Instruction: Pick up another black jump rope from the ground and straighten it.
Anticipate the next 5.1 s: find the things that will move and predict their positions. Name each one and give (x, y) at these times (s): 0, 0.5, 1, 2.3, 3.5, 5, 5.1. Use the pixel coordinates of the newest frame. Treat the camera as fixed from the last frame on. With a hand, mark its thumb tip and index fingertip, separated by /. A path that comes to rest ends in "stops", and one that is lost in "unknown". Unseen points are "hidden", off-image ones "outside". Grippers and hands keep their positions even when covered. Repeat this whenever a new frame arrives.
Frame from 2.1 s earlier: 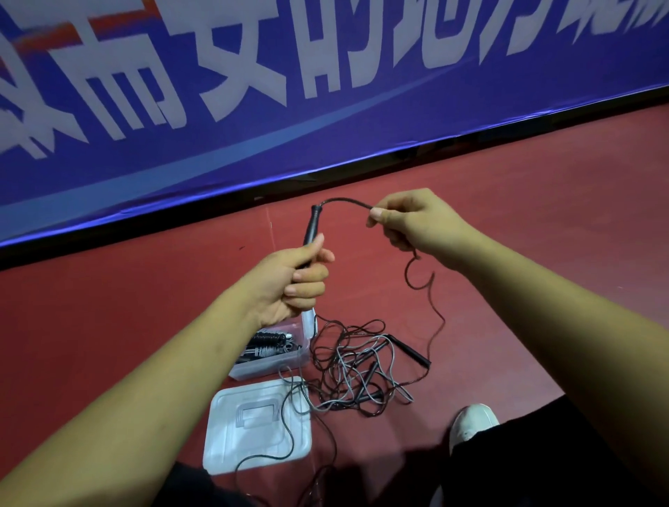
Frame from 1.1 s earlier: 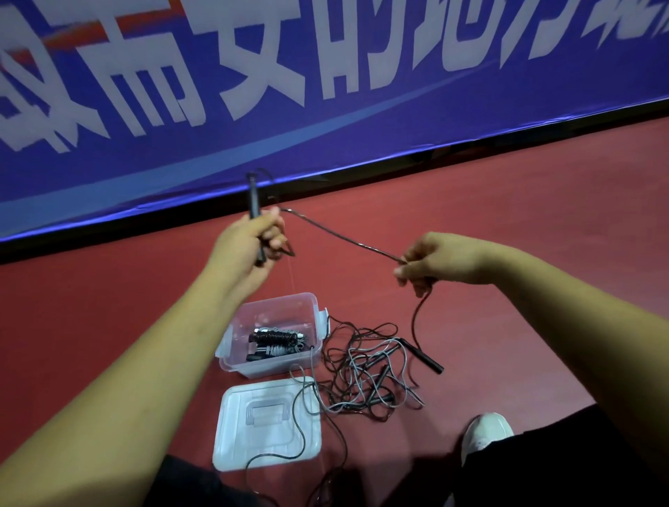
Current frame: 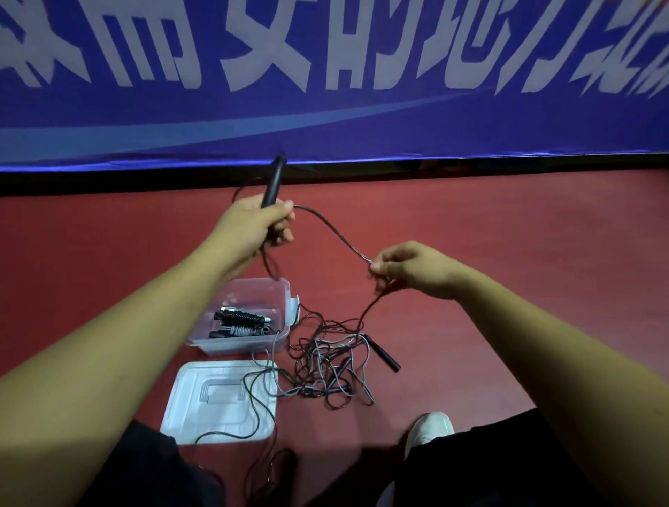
black jump rope: (272, 193) (306, 185) (266, 200) (317, 198) (227, 158) (294, 191) (260, 173)
left hand: (290, 208)/(292, 215) (327, 202)/(320, 208) (274, 224)/(279, 221) (334, 213)/(322, 229) (248, 166)/(249, 180) (315, 212)/(303, 225) (283, 178)/(275, 195)
right hand: (373, 268)/(373, 279) (350, 224)/(356, 240) (389, 195)/(376, 202) (351, 225)/(356, 245) (371, 258)/(376, 273) (340, 224)/(346, 240) (353, 255)/(359, 264)

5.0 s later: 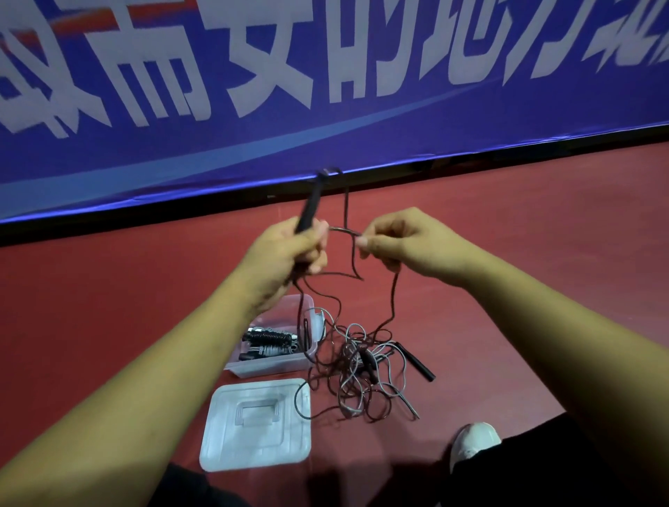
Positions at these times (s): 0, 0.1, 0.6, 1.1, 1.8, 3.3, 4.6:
black jump rope: (308, 212) (273, 198) (287, 208) (251, 197) (297, 203) (330, 228) (277, 209)
left hand: (332, 230)/(320, 245) (297, 200)/(291, 218) (305, 223)/(306, 210) (273, 194)/(270, 205) (318, 213)/(314, 223) (346, 245)/(346, 254) (301, 216)/(299, 223)
right hand: (358, 240)/(366, 255) (374, 269)/(382, 278) (361, 239)/(364, 259) (398, 283)/(410, 296) (378, 259)/(389, 274) (355, 211)/(356, 236) (398, 280)/(401, 286)

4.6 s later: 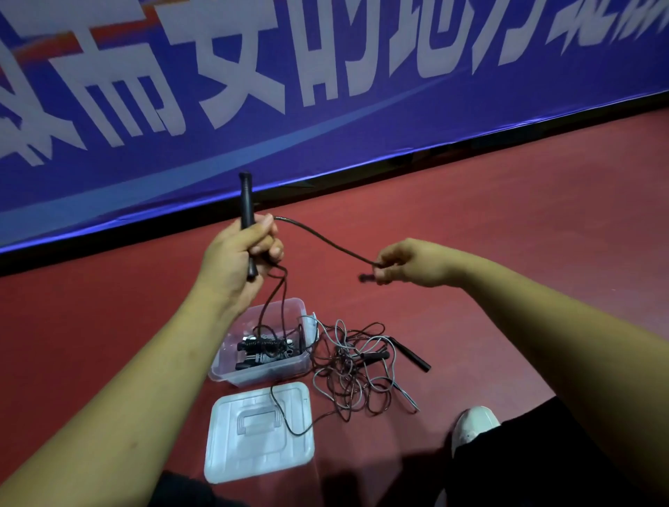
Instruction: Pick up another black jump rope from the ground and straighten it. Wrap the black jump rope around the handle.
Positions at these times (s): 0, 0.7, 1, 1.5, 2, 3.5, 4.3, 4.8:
black jump rope: (249, 217) (335, 284) (337, 281) (345, 276) (349, 275) (250, 239) (243, 220) (303, 244)
left hand: (273, 222)/(271, 229) (336, 274)/(354, 274) (345, 280)/(355, 274) (355, 289)/(377, 291) (360, 304)/(378, 298) (251, 225)/(275, 221) (258, 234)/(255, 235) (316, 258)/(305, 268)
right hand: (377, 276)/(380, 281) (363, 230)/(364, 236) (357, 225)/(371, 228) (362, 216)/(378, 234) (358, 218)/(370, 240) (301, 305)/(303, 329) (332, 275)/(333, 282) (377, 210)/(383, 223)

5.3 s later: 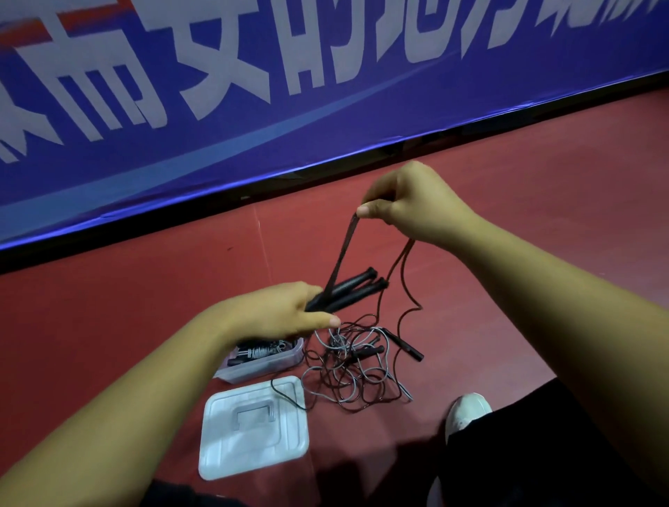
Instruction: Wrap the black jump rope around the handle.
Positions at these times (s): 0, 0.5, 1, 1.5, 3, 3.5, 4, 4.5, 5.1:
black jump rope: (340, 293) (282, 222) (304, 259) (340, 287) (304, 259) (328, 273) (287, 231) (288, 227) (256, 218)
left hand: (339, 322)/(327, 321) (294, 251)/(295, 218) (314, 279)/(295, 269) (333, 310)/(325, 305) (321, 274)/(294, 275) (323, 307)/(331, 295) (296, 256)/(320, 243) (302, 253)/(288, 245) (256, 234)/(241, 225)
right hand: (355, 209)/(361, 210) (348, 241)/(356, 258) (335, 253)/(342, 262) (340, 246)/(354, 242) (338, 248)/(349, 254) (350, 232)/(359, 239) (341, 245)/(348, 255) (337, 250)/(339, 265) (341, 248)/(338, 260)

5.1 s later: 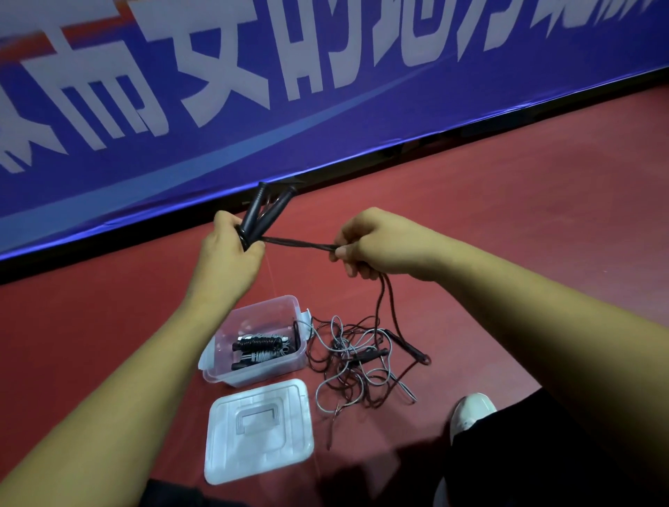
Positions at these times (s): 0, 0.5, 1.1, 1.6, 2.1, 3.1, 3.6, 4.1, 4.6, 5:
black jump rope: (258, 223) (255, 232) (277, 216) (230, 204) (274, 244) (326, 259) (262, 224) (244, 244) (333, 297) (340, 285)
left hand: (258, 238)/(244, 229) (254, 250)/(240, 240) (291, 243)/(276, 234) (252, 218)/(234, 211) (263, 264)/(255, 245) (337, 284)/(340, 243) (284, 241)/(266, 228) (238, 263)/(232, 245) (340, 312)/(329, 291) (343, 303)/(328, 290)
right hand: (341, 250)/(339, 262) (339, 257)/(344, 259) (329, 256)/(328, 265) (332, 247)/(328, 268) (345, 243)/(342, 267) (371, 241)/(367, 242) (333, 256)/(333, 274) (322, 282)/(329, 290) (334, 215)/(334, 218) (360, 206)/(369, 204)

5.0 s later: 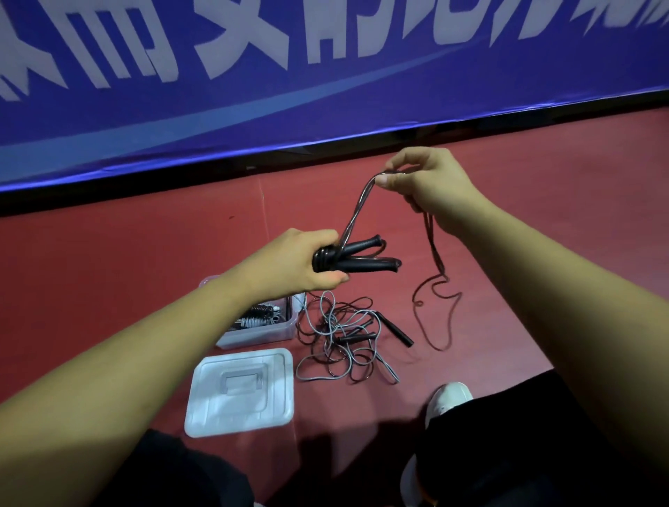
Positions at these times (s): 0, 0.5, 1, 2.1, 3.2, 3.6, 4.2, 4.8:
black jump rope: (345, 257) (322, 218) (275, 194) (348, 256) (283, 202) (316, 244) (336, 236) (287, 194)
left hand: (346, 276)/(332, 261) (336, 241)/(338, 186) (280, 193)/(290, 191) (355, 285)/(349, 275) (295, 212)/(282, 201) (323, 265)/(305, 250) (347, 257)/(355, 203) (310, 198)/(298, 199)
right hand: (376, 179)/(387, 177) (360, 233)/(367, 251) (353, 218)/(358, 220) (353, 222)/(354, 216) (352, 210)/(353, 214) (345, 214)/(350, 212) (361, 208)/(370, 214) (375, 215)/(385, 221)

